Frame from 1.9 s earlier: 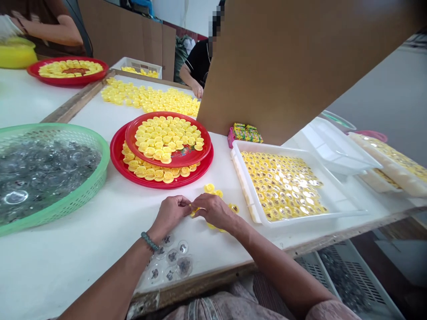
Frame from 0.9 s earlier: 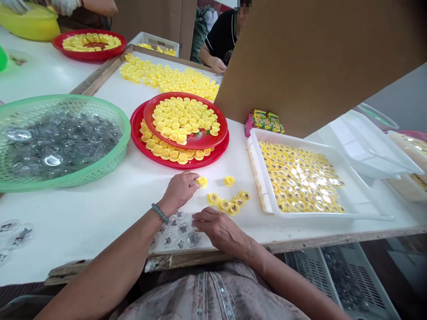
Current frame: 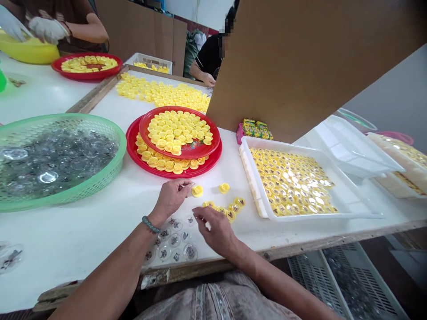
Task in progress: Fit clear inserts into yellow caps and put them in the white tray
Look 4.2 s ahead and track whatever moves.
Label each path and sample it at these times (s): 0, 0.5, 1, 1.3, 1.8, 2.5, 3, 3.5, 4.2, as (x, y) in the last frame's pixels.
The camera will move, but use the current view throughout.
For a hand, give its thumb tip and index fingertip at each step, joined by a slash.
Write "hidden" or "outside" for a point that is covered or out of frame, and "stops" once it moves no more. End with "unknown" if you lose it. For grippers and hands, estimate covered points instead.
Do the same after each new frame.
yellow cap: (197, 190) (197, 190) (197, 190) (197, 190) (197, 190) (197, 190) (199, 191) (199, 194) (207, 196)
clear printed insert: (190, 220) (197, 205) (202, 193) (204, 191) (205, 189) (207, 186) (198, 188) (199, 189) (208, 195)
left hand: (194, 185)/(195, 185) (192, 180)/(193, 185) (201, 189)/(204, 189) (203, 190)/(206, 189) (205, 192)/(205, 190) (194, 187)/(194, 183) (195, 188)/(199, 187) (201, 188)/(197, 190) (210, 193)/(205, 193)
right hand: (199, 219)/(192, 213) (193, 227)/(186, 223) (206, 200)/(205, 200) (207, 197)/(205, 193) (207, 195)/(205, 191) (204, 193)/(202, 184) (202, 192)/(195, 191) (200, 193)/(197, 190) (224, 189)/(219, 182)

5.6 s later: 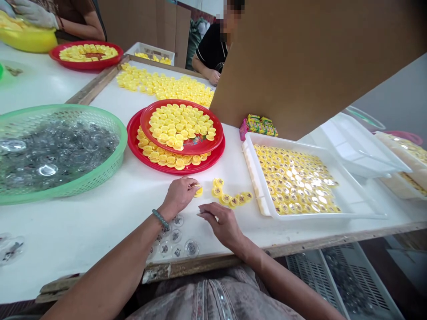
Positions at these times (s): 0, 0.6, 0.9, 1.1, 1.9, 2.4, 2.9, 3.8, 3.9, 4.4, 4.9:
clear printed insert: (201, 213) (208, 190) (208, 190) (206, 189) (198, 182) (194, 176) (196, 176) (201, 178) (199, 180) (203, 187) (206, 185)
left hand: (198, 186)/(200, 185) (208, 191)/(208, 191) (207, 189)/(205, 191) (208, 193)/(206, 190) (201, 181)/(198, 181) (187, 170)/(185, 170) (180, 166)/(178, 166) (198, 179)/(200, 176) (198, 180)/(200, 179) (201, 187)/(199, 179) (197, 182)/(195, 175)
right hand: (204, 213)/(199, 209) (212, 194)/(208, 188) (212, 189)/(213, 185) (212, 188)/(208, 187) (201, 187)/(196, 180) (211, 177)/(206, 177) (204, 180)/(199, 184) (204, 179)/(201, 182) (203, 184)/(202, 177) (202, 193)/(202, 186) (205, 190)/(202, 181)

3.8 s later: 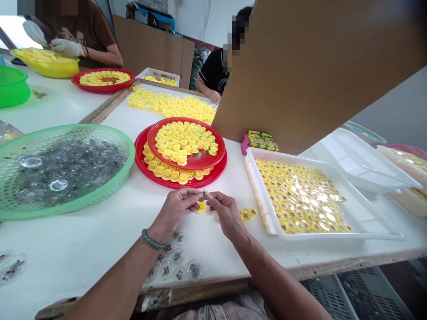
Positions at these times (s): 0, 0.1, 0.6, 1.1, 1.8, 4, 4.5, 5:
yellow cap: (200, 206) (200, 206) (200, 206) (200, 206) (203, 210) (326, 201) hidden hidden
clear printed insert: (204, 195) (203, 197) (207, 204) (210, 202) (202, 208) (315, 199) hidden hidden
left hand: (202, 196)/(203, 193) (201, 197)/(203, 195) (205, 204)/(203, 195) (200, 198)/(199, 191) (201, 205)/(201, 203) unknown
right hand: (208, 195)/(204, 198) (207, 201)/(205, 194) (206, 210)/(206, 203) (208, 207)/(205, 198) (207, 212)/(202, 209) (309, 204)/(309, 198) (354, 204)/(357, 205) (339, 186)/(334, 179)

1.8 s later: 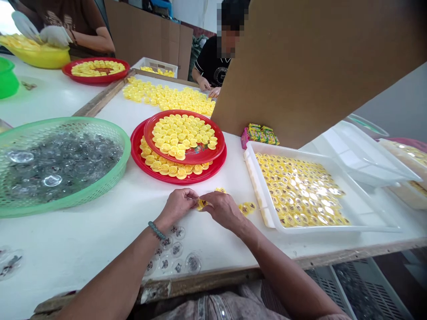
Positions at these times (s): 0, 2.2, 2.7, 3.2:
yellow cap: (201, 204) (327, 195) hidden hidden
clear printed insert: (201, 203) (315, 193) hidden hidden
right hand: (205, 206)/(200, 204) (309, 198)/(309, 192) (352, 197)/(356, 198) (339, 179)/(334, 173)

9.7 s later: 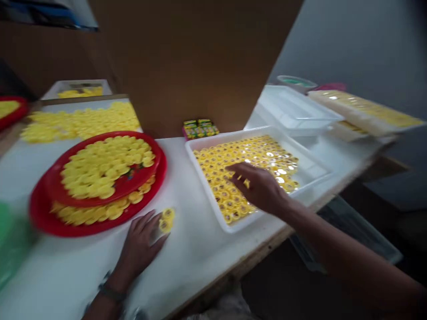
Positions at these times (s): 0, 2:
right hand: (228, 179)/(223, 171) (294, 164)/(296, 165)

